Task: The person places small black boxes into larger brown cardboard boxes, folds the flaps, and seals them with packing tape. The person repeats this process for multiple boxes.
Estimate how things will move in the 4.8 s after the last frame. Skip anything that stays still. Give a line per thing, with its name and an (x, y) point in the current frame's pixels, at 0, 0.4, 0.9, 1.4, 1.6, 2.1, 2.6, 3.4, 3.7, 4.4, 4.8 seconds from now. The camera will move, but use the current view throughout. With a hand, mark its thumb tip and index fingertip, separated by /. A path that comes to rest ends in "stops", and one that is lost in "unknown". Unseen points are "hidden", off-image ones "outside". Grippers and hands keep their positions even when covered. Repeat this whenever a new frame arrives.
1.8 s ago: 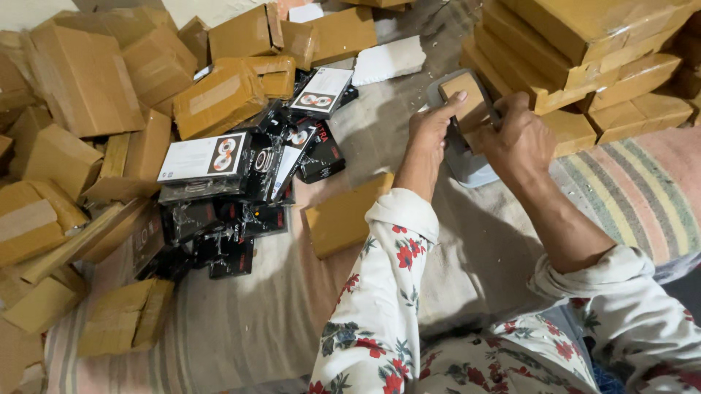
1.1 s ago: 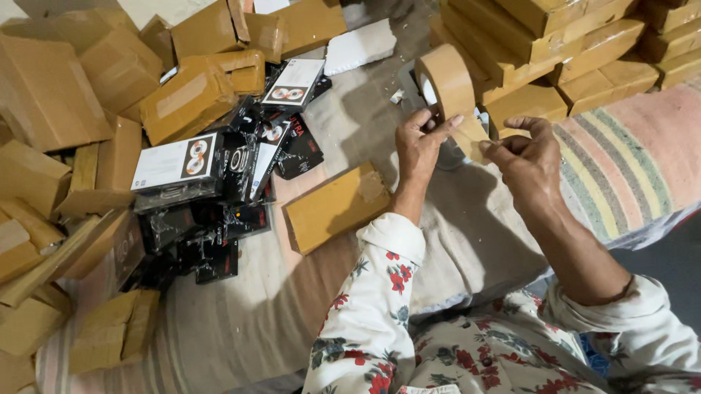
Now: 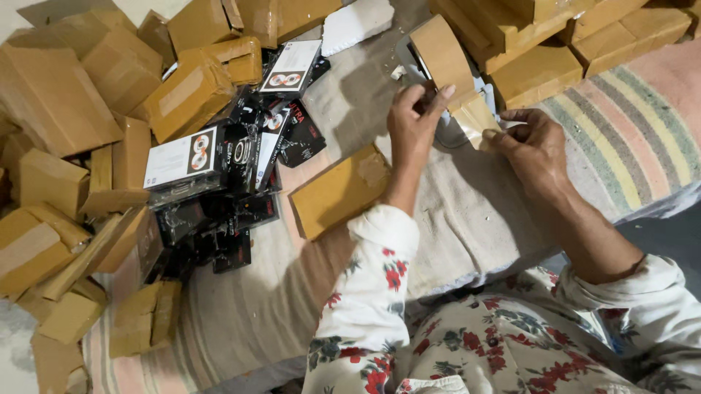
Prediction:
flat brown cardboard box: (340, 192) (340, 192) (340, 192) (339, 189) (347, 192) (353, 193) (349, 194) (356, 180) (382, 155) (386, 177) (387, 177)
strip of brown tape: (475, 120) (473, 129) (475, 136) (397, 170) (374, 169) (371, 168) (370, 171) (376, 166) (365, 134) (347, 173) hidden
left hand: (452, 91)/(435, 100) (476, 115)/(466, 140) (471, 122)/(466, 127) (390, 182)/(384, 173) (368, 178)/(365, 173) (372, 182)/(355, 169) (379, 192)/(353, 164) (382, 209)/(336, 140) (399, 188)/(304, 145) (380, 189)/(326, 160) (375, 198)/(325, 168)
right hand: (489, 133)/(502, 118) (483, 140)/(488, 146) (486, 146)/(487, 149) (413, 164)/(417, 156) (388, 160)/(386, 143) (383, 159)/(383, 138) (385, 163)/(382, 134) (398, 182)/(414, 144) (382, 168)/(381, 119) (372, 164)/(351, 152) (355, 159)/(358, 152)

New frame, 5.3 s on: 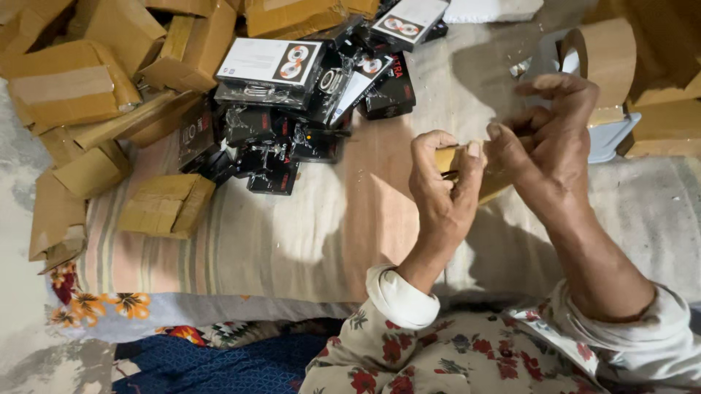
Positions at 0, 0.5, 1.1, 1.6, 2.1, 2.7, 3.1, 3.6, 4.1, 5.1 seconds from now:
flat brown cardboard box: (482, 170) (511, 181) (457, 155) (464, 161) (455, 157) (469, 158) (470, 143) (458, 159) (463, 153) (455, 156)
left hand: (467, 149)/(450, 141) (534, 189)/(517, 122) (401, 133)/(388, 142) (425, 137)/(413, 129) (433, 148)/(427, 128) (454, 199)/(441, 142) (450, 173)/(443, 136) (448, 140)/(433, 131) (452, 151)/(433, 124) (459, 202)/(438, 138)
right hand: (500, 131)/(535, 95) (536, 141)/(527, 118) (527, 137)/(522, 130) (507, 143)/(525, 116) (460, 145)/(469, 117) (473, 183)/(490, 118) (486, 166)/(491, 135) (459, 145)/(479, 121) (469, 156)/(490, 120) (462, 193)/(487, 126)

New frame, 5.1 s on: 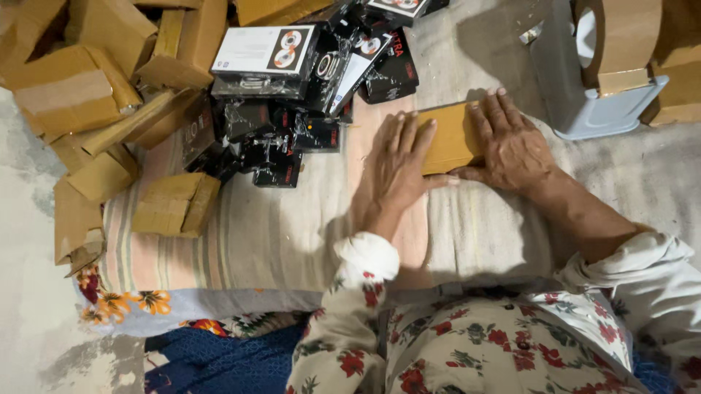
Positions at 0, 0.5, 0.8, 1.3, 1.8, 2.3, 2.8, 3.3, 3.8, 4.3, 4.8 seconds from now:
flat brown cardboard box: (447, 139) (449, 137) (452, 128) (444, 136) (446, 135) (464, 156) outside outside hidden hidden hidden
left hand: (453, 185)/(428, 122) (427, 142)/(409, 110) (406, 125)/(395, 122) (423, 131)/(391, 119) (392, 119)/(394, 116) (359, 137)/(393, 121) (401, 137)/(405, 136) (405, 136)/(407, 138) (408, 144)/(408, 134) (403, 108)/(405, 109) (439, 71)/(439, 78)
right hand: (456, 176)/(477, 105) (486, 141)/(496, 111) (477, 117)/(521, 93) (507, 101)/(521, 108) (515, 93)/(515, 104) (519, 138)/(527, 119) outside outside (618, 193)/(599, 206) (430, 114)/(431, 121) (445, 95)/(441, 110)

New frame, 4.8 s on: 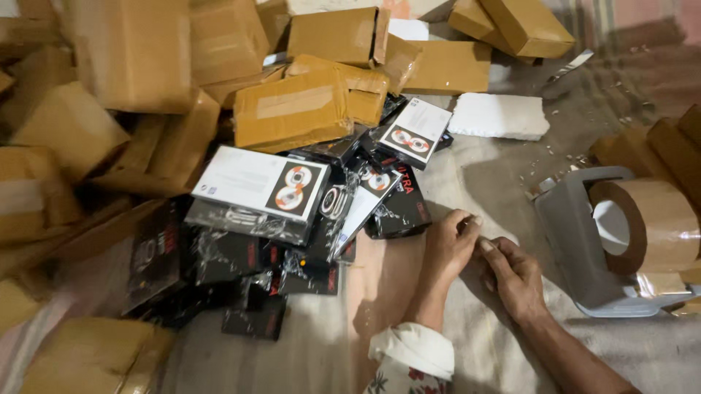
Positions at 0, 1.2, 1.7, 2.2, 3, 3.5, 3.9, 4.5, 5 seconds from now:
flat brown cardboard box: (528, 24) (494, 129) (606, 387) (571, 374) outside outside outside outside outside
small black product box: (400, 205) (400, 205) (400, 205) (400, 205) (400, 205) (400, 205) (400, 205) (400, 205) (410, 185)
left hand: (480, 220)/(475, 222) (413, 194)/(480, 198) outside/(531, 324) outside/(525, 339) outside outside outside outside outside
right hand: (486, 246)/(479, 259) (594, 186)/(591, 164) outside outside outside outside outside outside/(652, 386) (392, 225)/(433, 175)

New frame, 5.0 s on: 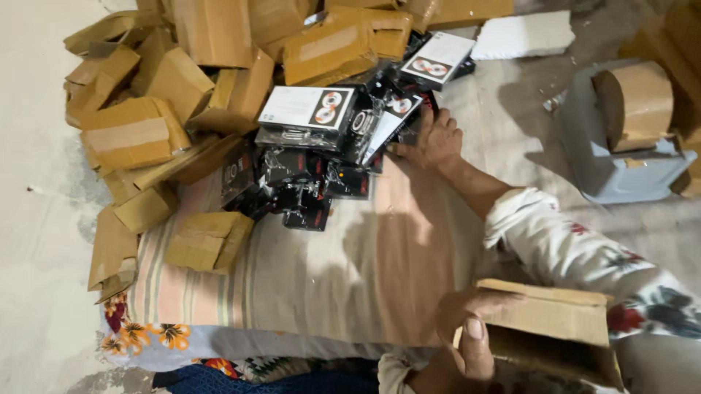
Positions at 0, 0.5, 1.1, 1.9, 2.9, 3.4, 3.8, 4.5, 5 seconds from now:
flat brown cardboard box: (545, 334) (537, 309) (547, 283) (549, 287) (578, 295) (579, 296) (573, 297) (567, 299) (567, 306)
small black product box: (416, 120) (485, 174) (641, 142) (544, 270) (567, 278) hidden hidden hidden hidden
left hand: (474, 321)/(511, 296) (465, 296)/(503, 279) (476, 270)/(505, 257) (473, 265)/(508, 239) (526, 276)/(507, 232) (540, 271)/(553, 259) (537, 269)/(545, 257) (558, 305)/(540, 271) (527, 279)/(529, 273)
right hand: (395, 152)/(431, 105) (492, 211)/(519, 171) (684, 206)/(700, 187) (634, 341)/(695, 235) (639, 273)/(619, 247) (622, 286)/(617, 272) (618, 288)/(613, 276) (621, 299)/(592, 268) (612, 312)/(628, 294)

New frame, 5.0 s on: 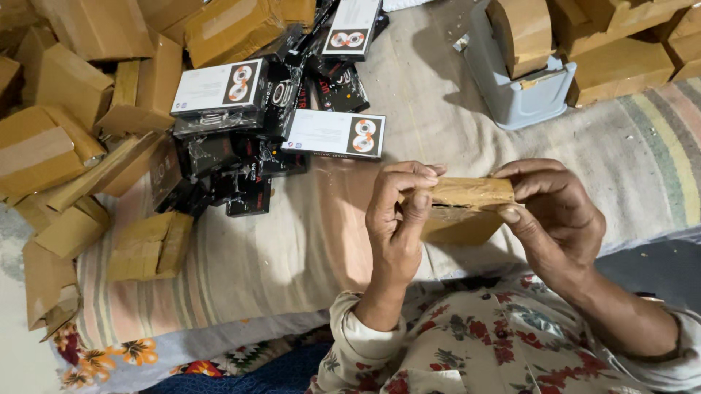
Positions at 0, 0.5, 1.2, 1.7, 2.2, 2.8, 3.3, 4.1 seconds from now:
flat brown cardboard box: (466, 208) (447, 201) (469, 206) (472, 199) (462, 209) (452, 220) (461, 223) (438, 188)
left hand: (424, 190)/(429, 186) (456, 219)/(423, 196) (478, 208)/(452, 196) (489, 216)/(481, 203) (481, 217)/(445, 174) (438, 208)/(455, 205) (457, 216)/(457, 203) (475, 198)/(474, 134)
right hand: (504, 206)/(515, 187) (490, 205)/(500, 200) (494, 205)/(501, 186) (495, 195)/(504, 187) (499, 199)/(511, 199) (472, 217)/(472, 194) (477, 229)/(474, 202) (499, 214)/(504, 179)

